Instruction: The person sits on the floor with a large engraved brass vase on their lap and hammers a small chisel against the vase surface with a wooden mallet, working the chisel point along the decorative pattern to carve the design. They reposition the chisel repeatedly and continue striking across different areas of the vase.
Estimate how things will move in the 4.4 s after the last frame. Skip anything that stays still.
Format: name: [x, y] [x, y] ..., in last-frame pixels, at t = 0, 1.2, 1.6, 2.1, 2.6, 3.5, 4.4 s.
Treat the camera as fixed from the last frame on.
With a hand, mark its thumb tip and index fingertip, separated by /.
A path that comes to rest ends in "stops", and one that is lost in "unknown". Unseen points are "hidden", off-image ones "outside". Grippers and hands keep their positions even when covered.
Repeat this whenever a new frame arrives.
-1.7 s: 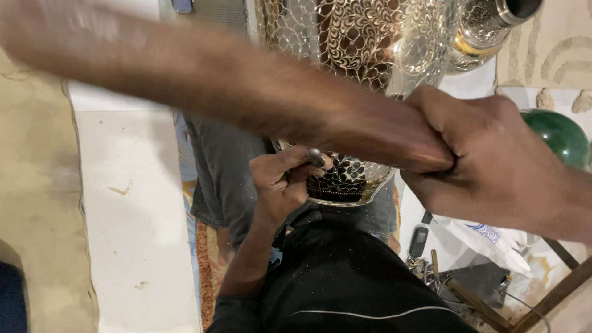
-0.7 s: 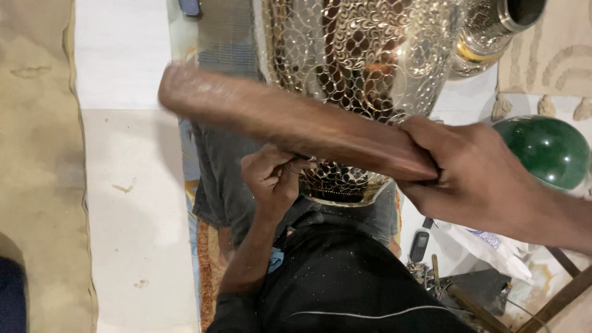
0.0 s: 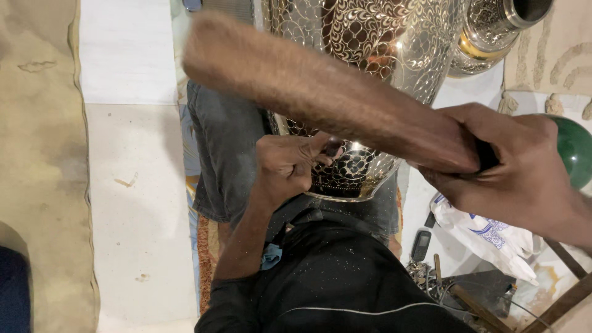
wooden mallet stick: [333, 100] [329, 133] [329, 108] [330, 106] [343, 113] [377, 119] [387, 117]
small metal chisel: [332, 148] hidden [336, 150] [333, 149] [340, 148] [353, 144] [358, 142]
left hand: [309, 153]/[328, 135] [308, 144]/[332, 138] [313, 143]/[337, 139] [309, 144]/[335, 135] [317, 146]/[333, 139] [325, 143]/[358, 133] [330, 140]/[367, 123]
right hand: [439, 170]/[435, 130] [442, 165]/[447, 140] [439, 173]/[436, 137] [436, 173]/[449, 144] [453, 170]/[460, 151] [461, 179]/[468, 143] [459, 174]/[470, 157]

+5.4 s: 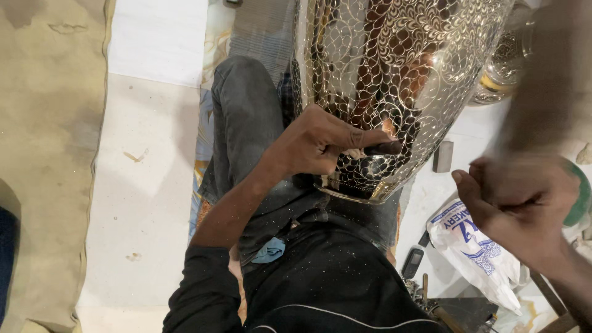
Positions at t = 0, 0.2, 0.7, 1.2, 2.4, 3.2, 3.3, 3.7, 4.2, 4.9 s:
wooden mallet stick: [541, 97] [426, 124] [393, 137] [411, 123] [451, 131] [428, 146] [461, 160] [541, 205] [539, 231] [450, 166]
small metal chisel: [382, 149] [381, 149] [383, 148] [384, 148] [389, 152] [384, 158] [397, 161] [402, 164] [403, 168] [402, 153]
left hand: [337, 156]/[385, 134] [337, 156]/[378, 138] [336, 156]/[387, 135] [340, 144]/[387, 136] [353, 144]/[395, 138] [351, 138]/[391, 149] [351, 137]/[390, 150] [351, 140]/[369, 157] [350, 141]/[368, 155] [368, 132]/[391, 140]
right hand: [467, 185]/[476, 172] [458, 190]/[474, 177] [465, 191]/[477, 173] [453, 187]/[467, 167] [467, 195]/[483, 189] [458, 209]/[475, 192] [456, 209]/[473, 192] [448, 204]/[473, 208] [448, 204]/[456, 219] [426, 211]/[441, 211]

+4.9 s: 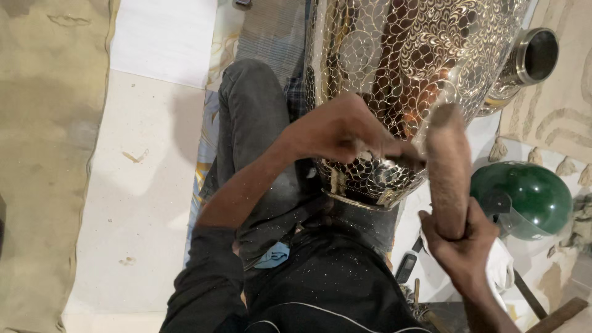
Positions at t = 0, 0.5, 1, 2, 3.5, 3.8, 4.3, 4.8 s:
wooden mallet stick: [449, 176] [457, 109] [479, 80] [376, 114] [409, 101] [383, 125] [395, 123] [408, 95]
small metal chisel: [407, 162] [361, 128] [360, 133] [362, 140] [376, 142] [370, 147] [372, 146] [363, 134]
left hand: [374, 141]/[397, 149] [347, 138]/[361, 119] [342, 135]/[363, 119] [347, 131]/[371, 124] [341, 148]/[370, 140] [349, 145]/[384, 129] [339, 139]/[382, 128] [350, 126]/[374, 115]
right hand: [425, 219]/[439, 218] [438, 199]/[452, 186] [459, 174]/[473, 142] [469, 172]/[479, 151] [465, 180]/[475, 142] [466, 177]/[480, 152] [468, 187]/[481, 160] [447, 179]/[458, 148]

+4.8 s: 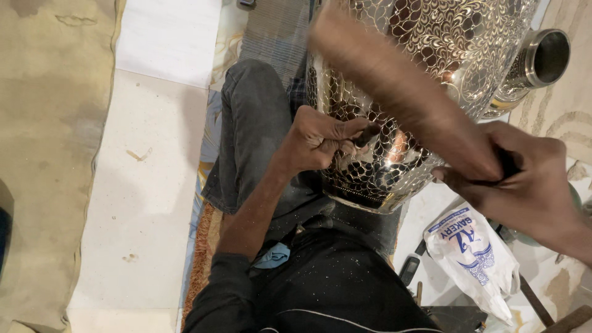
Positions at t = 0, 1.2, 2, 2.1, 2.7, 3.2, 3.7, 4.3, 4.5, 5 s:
wooden mallet stick: [412, 97] [392, 102] [403, 102] [431, 82] [481, 174] [419, 179] [413, 169] [410, 141] [400, 132] [421, 140]
small metal chisel: [365, 136] [368, 137] [339, 107] [329, 95] [189, 130] [312, 98] [416, 140] [395, 157] [385, 162] hidden
large engraved brass vase: [409, 76] [409, 76] [409, 76] [409, 76] [409, 76] [413, 75] [402, 67] [410, 54] stops
left hand: [352, 128]/[376, 117] [347, 140]/[374, 134] [355, 113]/[362, 104] [345, 109]/[349, 80] [209, 121]/[186, 108] [328, 114]/[321, 78] [411, 157]/[429, 126] [382, 158]/[406, 140] [373, 160]/[394, 144] [395, 166]/[392, 149]
right hand: [451, 182]/[463, 151] [473, 172]/[480, 136] [446, 178]/[462, 159] [442, 178]/[460, 163] [426, 189]/[422, 196] [386, 179]/[380, 189] [376, 185]/[392, 184] [416, 196]/[427, 180] [443, 202]/[453, 174] [492, 217]/[496, 174]

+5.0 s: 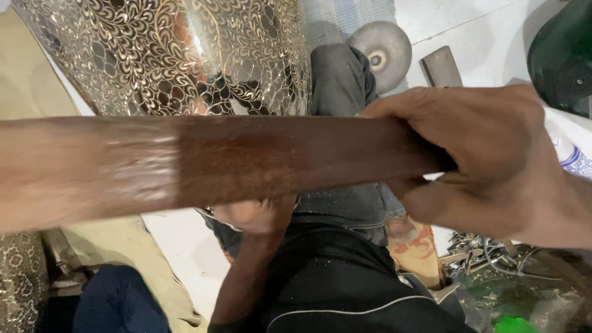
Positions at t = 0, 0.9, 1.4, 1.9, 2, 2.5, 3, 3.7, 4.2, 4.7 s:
wooden mallet stick: [222, 162] [224, 189] [235, 172] [217, 181] [244, 163] [207, 192] [232, 167] [232, 163] [221, 159] [233, 150]
left hand: [276, 164]/[258, 151] [287, 165]/[257, 146] [289, 156]/[264, 138] [280, 178]/[256, 154] [269, 171]/[248, 156] [281, 165]/[252, 144] [274, 167]/[252, 151] [253, 165]/[253, 151] [251, 164]/[250, 140] [255, 167]/[259, 166]
right hand: [409, 177]/[377, 124] [365, 157]/[349, 120] [381, 157]/[371, 132] [382, 186]/[372, 146] [387, 176]/[381, 136] [377, 177]/[365, 141] [368, 175]/[361, 133] [371, 172]/[367, 128] [369, 162]/[365, 125] [371, 160]/[367, 124]

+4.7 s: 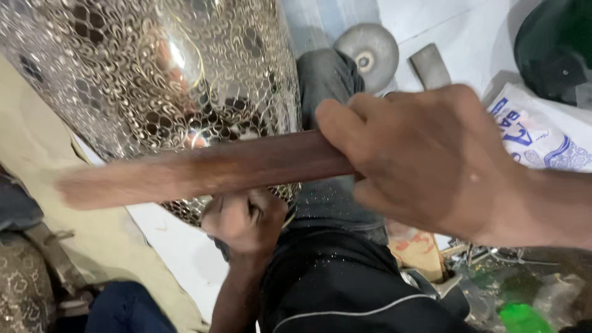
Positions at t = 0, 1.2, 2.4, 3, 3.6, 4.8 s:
wooden mallet stick: [227, 168] [203, 163] [233, 96] [200, 216] [206, 215] [215, 179]
left hand: [250, 179]/[254, 178] [252, 184]/[250, 162] [252, 180]/[241, 168] stops
right hand: [364, 167]/[357, 134] [365, 153]/[360, 134] [354, 168]/[356, 137] [339, 207]/[332, 164] [345, 183]/[336, 162] [362, 179]/[357, 149]

